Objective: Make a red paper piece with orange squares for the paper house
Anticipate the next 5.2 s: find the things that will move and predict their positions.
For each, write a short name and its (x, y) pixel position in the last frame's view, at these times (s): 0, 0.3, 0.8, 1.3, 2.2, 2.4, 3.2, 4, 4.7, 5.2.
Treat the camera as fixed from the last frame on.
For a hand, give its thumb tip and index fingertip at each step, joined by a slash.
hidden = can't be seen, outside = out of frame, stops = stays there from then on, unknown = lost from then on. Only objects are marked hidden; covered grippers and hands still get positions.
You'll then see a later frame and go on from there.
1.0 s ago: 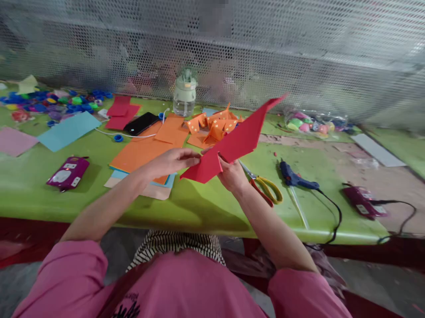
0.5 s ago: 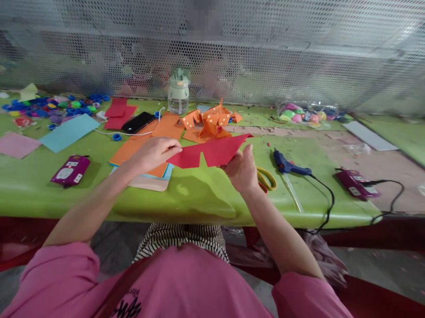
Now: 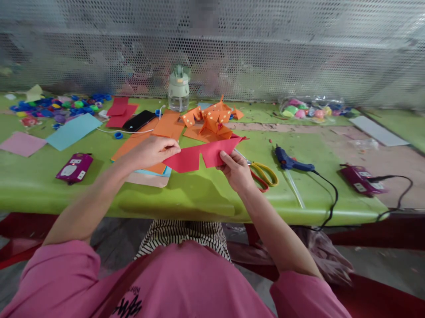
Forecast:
red folded paper with a central notch: (205, 154) (203, 155) (198, 152) (198, 161) (201, 127) (198, 123) (189, 151) (193, 157) (193, 143) (188, 151)
scissors with red and yellow handles: (258, 171) (258, 171) (258, 171) (258, 171) (250, 168) (250, 168) (247, 174) (248, 174) (239, 179) (235, 188)
left hand: (179, 150)/(177, 154) (192, 153)/(192, 154) (189, 149)/(187, 154) (192, 158)/(190, 164) (189, 136)/(192, 136) (188, 132)/(188, 133) (179, 153)/(179, 156) (185, 156)/(186, 158) (185, 145)/(185, 147) (187, 130)/(191, 134)
right hand: (220, 152)/(219, 154) (219, 152)/(218, 152) (243, 167)/(239, 165) (234, 168)/(231, 169) (256, 178)/(259, 170) (256, 178)/(259, 170) (254, 183)/(255, 175) (254, 183)/(254, 174) (243, 187)/(238, 183) (239, 209)/(229, 193)

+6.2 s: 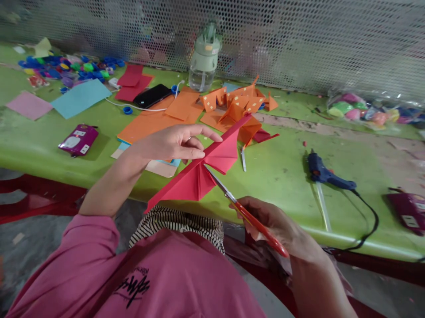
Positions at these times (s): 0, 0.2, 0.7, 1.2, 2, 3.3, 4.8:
red folded paper with a central notch: (201, 165) (201, 165) (201, 165) (201, 164) (209, 174) (207, 170) (216, 155)
scissors with red and yellow handles: (242, 209) (242, 210) (241, 209) (245, 213) (274, 199) stops
left hand: (203, 156)/(217, 142) (204, 156)/(218, 141) (206, 156)/(219, 142) (204, 156)/(219, 142) (214, 163)/(224, 155) (197, 185)/(199, 183) (218, 159)/(210, 160)
right hand: (246, 232)/(233, 213) (245, 226)/(235, 212) (242, 225)/(236, 213) (245, 238)/(238, 216) (224, 177)/(219, 168) (212, 174)/(209, 170) (229, 168)/(241, 153)

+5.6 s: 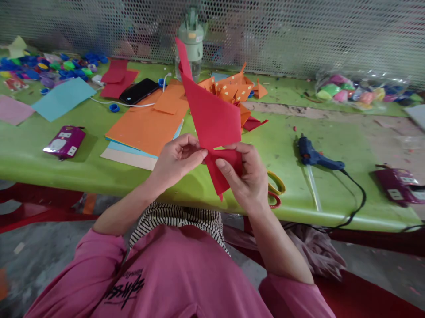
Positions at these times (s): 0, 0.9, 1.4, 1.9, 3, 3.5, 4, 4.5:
red folded paper with a central notch: (212, 133) (215, 136) (218, 134) (219, 137) (214, 135) (221, 142) (225, 143) (225, 145)
left hand: (209, 152)/(200, 152) (214, 152)/(206, 155) (215, 156)/(206, 157) (218, 154)/(209, 156) (203, 144)/(201, 145) (205, 150)/(205, 152) (214, 149)/(211, 151) (215, 150)/(212, 150)
right hand: (217, 160)/(220, 148) (214, 158)/(213, 151) (212, 157)/(214, 157) (224, 153)/(217, 157) (231, 145)/(225, 145) (220, 150)/(221, 148) (218, 151)/(221, 149) (216, 153)/(219, 154)

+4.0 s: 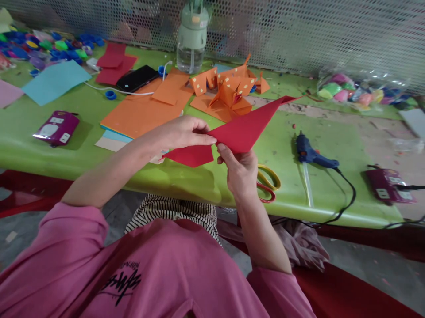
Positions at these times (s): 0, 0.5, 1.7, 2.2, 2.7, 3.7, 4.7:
red folded paper with a central notch: (226, 135) (226, 137) (229, 126) (228, 128) (227, 132) (220, 134) (210, 129)
left hand: (215, 141)/(211, 143) (215, 142)/(212, 142) (219, 120)/(212, 128) (221, 126)/(215, 132) (220, 129)/(217, 134) (211, 139)/(216, 130) (204, 127)/(205, 126)
right hand: (218, 143)/(221, 142) (216, 145)/(218, 147) (224, 141)/(219, 135) (216, 133)/(216, 136) (218, 134)/(216, 139) (209, 145)/(209, 149) (243, 139)/(251, 132)

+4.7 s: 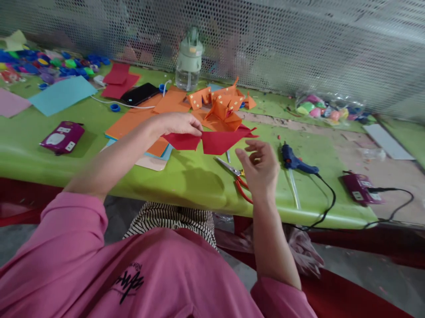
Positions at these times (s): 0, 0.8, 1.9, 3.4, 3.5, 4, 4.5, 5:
red folded paper with a central notch: (206, 140) (199, 158) (197, 159) (197, 160) (198, 160) (198, 160) (197, 160) (191, 161)
left hand: (201, 138)/(202, 137) (191, 157)/(193, 154) (190, 168)/(191, 165) (188, 165)/(194, 160) (187, 165)/(194, 158) (187, 167)/(194, 161) (185, 163)/(193, 157) (169, 175)/(172, 166)
right hand: (235, 149)/(241, 143) (206, 154)/(206, 157) (202, 164)/(200, 164) (201, 162)/(194, 152) (202, 162)/(193, 152) (201, 164)/(196, 155) (202, 163)/(197, 153) (205, 167)/(200, 158)

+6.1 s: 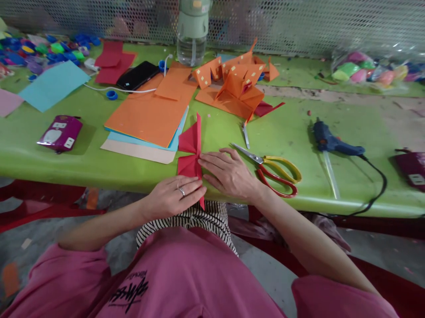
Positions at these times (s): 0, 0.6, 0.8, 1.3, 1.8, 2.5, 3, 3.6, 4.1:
left hand: (194, 192)/(205, 188) (201, 176)/(197, 175) (202, 172)/(202, 166) (180, 178)/(182, 178) (190, 174)/(188, 172) (188, 172)/(191, 166) (187, 180)/(196, 171) (187, 180)/(195, 172) (185, 182)/(192, 173)
right hand: (204, 174)/(197, 163) (204, 183)/(197, 165) (198, 181)/(198, 173) (203, 181)/(194, 174) (206, 173)/(204, 175) (204, 169)/(209, 172) (207, 168)/(208, 170) (207, 168)/(202, 162) (205, 169)/(203, 164)

